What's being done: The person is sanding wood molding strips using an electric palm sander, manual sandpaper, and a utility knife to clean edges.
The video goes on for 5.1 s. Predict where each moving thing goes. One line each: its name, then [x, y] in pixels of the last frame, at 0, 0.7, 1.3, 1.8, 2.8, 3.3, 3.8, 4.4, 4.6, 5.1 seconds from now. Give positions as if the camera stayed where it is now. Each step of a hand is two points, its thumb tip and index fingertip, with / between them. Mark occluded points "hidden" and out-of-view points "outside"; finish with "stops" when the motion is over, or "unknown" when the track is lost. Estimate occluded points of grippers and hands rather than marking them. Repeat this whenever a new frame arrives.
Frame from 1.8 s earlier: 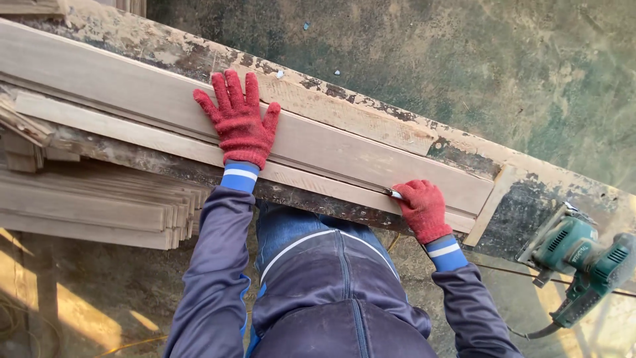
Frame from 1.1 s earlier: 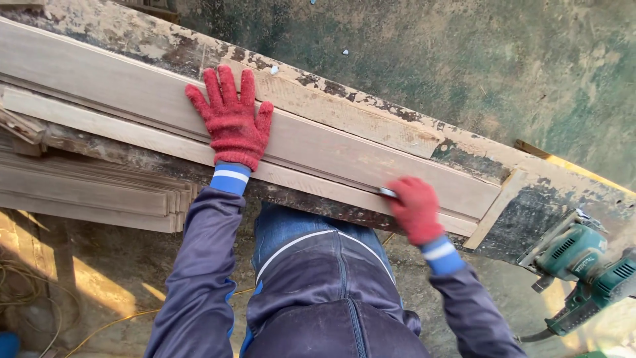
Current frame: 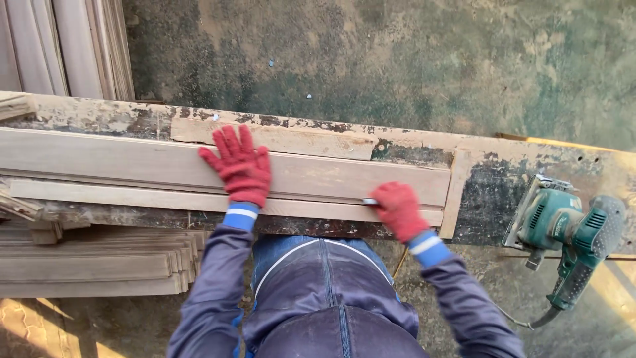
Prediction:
pale brown grooved wood molding plank: [204, 167] [204, 167] [200, 170] [200, 166] [286, 174] [202, 234] [212, 301] [131, 287] [100, 287] [52, 258]
small folded gray sandpaper: [371, 201] [462, 195] [424, 141] [388, 90] stops
left hand: [267, 151]/[244, 123] [279, 146]/[254, 125] [278, 168]/[253, 154] [278, 164]/[250, 154] [237, 210]/[246, 203] [204, 290]/[204, 291] [189, 321]/[190, 319] [120, 295]/[123, 294] [86, 296]/[89, 298] [82, 276]/[75, 266]
right hand: [368, 203]/[373, 201] [479, 198]/[478, 197] [464, 179]/[494, 164] [410, 189]/[429, 172] unknown

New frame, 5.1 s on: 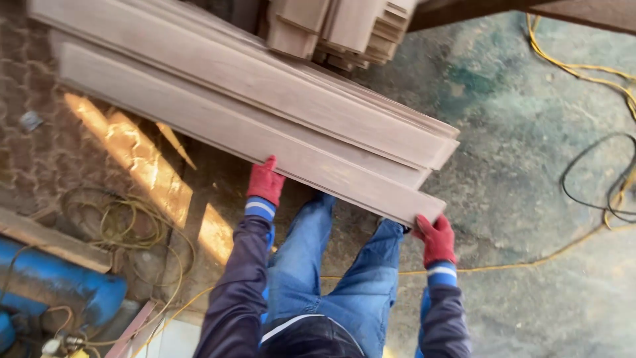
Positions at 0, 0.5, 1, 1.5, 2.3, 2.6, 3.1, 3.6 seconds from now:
pale brown grooved wood molding plank: [253, 136] [253, 127] [255, 115] [200, 70] stops
left hand: [278, 176]/[275, 159] [266, 156]/[265, 141] [258, 132]/[250, 123] [281, 134]/[264, 123] [573, 131]/[561, 114] [579, 162]/[560, 147] outside [543, 276]/[532, 261]
right hand: [419, 219]/[429, 213] [402, 199]/[419, 196] [399, 200]/[416, 191] [376, 224]/[385, 218] [442, 261]/[439, 259] [461, 277]/[455, 272] [619, 337]/[615, 333] outside

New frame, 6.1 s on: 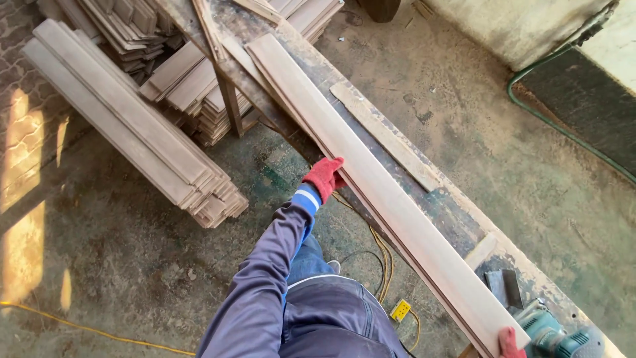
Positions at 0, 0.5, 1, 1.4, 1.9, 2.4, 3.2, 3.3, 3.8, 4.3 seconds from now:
pinkish grooved wood molding plank: [376, 194] [313, 141] [328, 154] [328, 145] stops
teal electric palm sander: [556, 338] [556, 338] [556, 338] [556, 338] outside outside [464, 273] [438, 231] [349, 136] [327, 126]
left hand: [342, 157]/[335, 158] [284, 127]/[277, 121] [365, 161]/[354, 132] [368, 167]/[358, 134] [357, 177]/[347, 148] [352, 175]/[344, 153] [303, 178]/[303, 173] [304, 180]/[306, 176] [351, 148]/[352, 149] [352, 125]/[357, 136]

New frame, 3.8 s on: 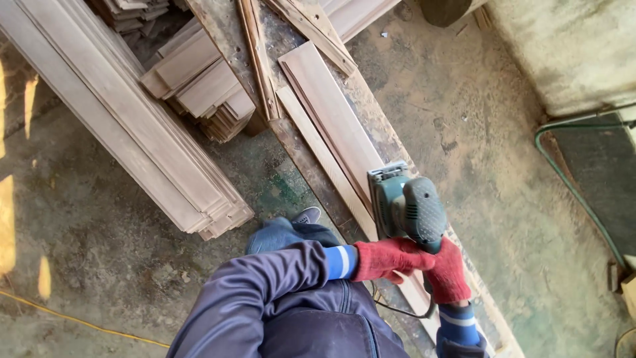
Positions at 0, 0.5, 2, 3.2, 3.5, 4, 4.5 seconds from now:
teal electric palm sander: [407, 207] [386, 183] [321, 74] [424, 209] [425, 213] [385, 144] [343, 75]
left hand: [415, 243]/[411, 233] [423, 217]/[419, 215] [357, 86]/[354, 105] [442, 243]/[431, 253] [441, 243]/[429, 256] [411, 175]/[398, 188] [368, 100]/[365, 114]
right hand: [423, 241]/[429, 247] [403, 214]/[411, 215] [337, 99]/[347, 104] [410, 250]/[417, 248] [408, 251]/[414, 252] [381, 178]/[388, 185] [349, 106]/[357, 115]

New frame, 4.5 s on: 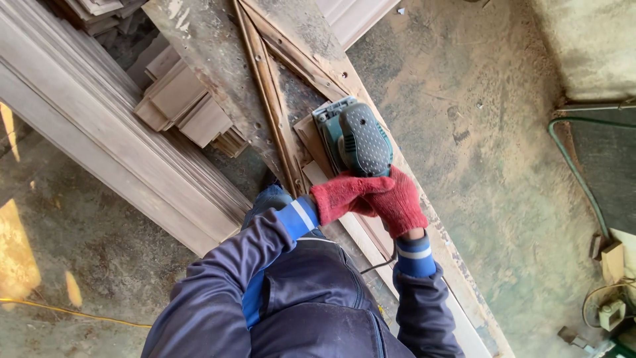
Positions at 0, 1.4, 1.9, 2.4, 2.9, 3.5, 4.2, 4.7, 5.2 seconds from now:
teal electric palm sander: [356, 137] [408, 212] [446, 275] [415, 234] [367, 164] [327, 136] [337, 132] [357, 142] [400, 203]
left hand: [388, 186]/[382, 182] [437, 267]/[427, 262] [464, 331]/[448, 329] [440, 292]/[428, 293] [407, 213]/[396, 212] [372, 179]/[369, 181] [376, 177]/[374, 179] [392, 189]/[386, 191] [428, 262]/[414, 260]
right hand: [366, 184]/[373, 186] [409, 257]/[415, 258] [431, 316]/[435, 313] [412, 280]/[419, 278] [377, 208]/[387, 213] [350, 172]/[358, 175] [354, 170]/[362, 172] [368, 187]/[375, 190] [397, 250]/[402, 256]

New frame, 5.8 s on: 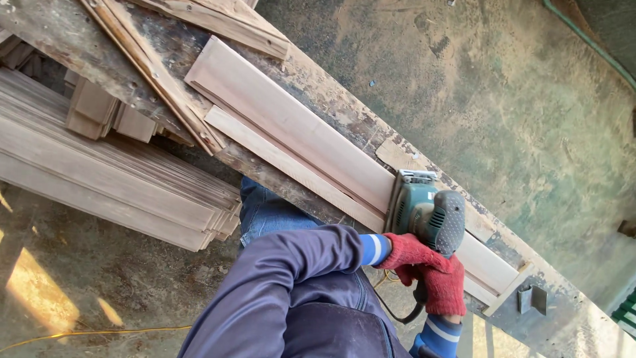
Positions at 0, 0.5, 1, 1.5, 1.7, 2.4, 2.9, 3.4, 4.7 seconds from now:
teal electric palm sander: [427, 214] [399, 197] [304, 145] [225, 103] [237, 105] [376, 175] [462, 245] [443, 235] [229, 103]
left hand: [445, 269]/[435, 267] [420, 252]/[413, 256] [344, 196]/[343, 197] [274, 145]/[285, 146] [286, 151]/[296, 153] [411, 228]/[404, 226] [482, 302]/[470, 298] [465, 292]/[451, 291] [278, 142]/[292, 155]
right hand: [420, 260]/[425, 255] [399, 250]/[403, 246] [315, 186]/[334, 188] [248, 142]/[268, 141] [260, 146]/[278, 146] [384, 214]/[395, 218] [460, 282]/[458, 288] [439, 280]/[442, 287] [263, 149]/[274, 144]

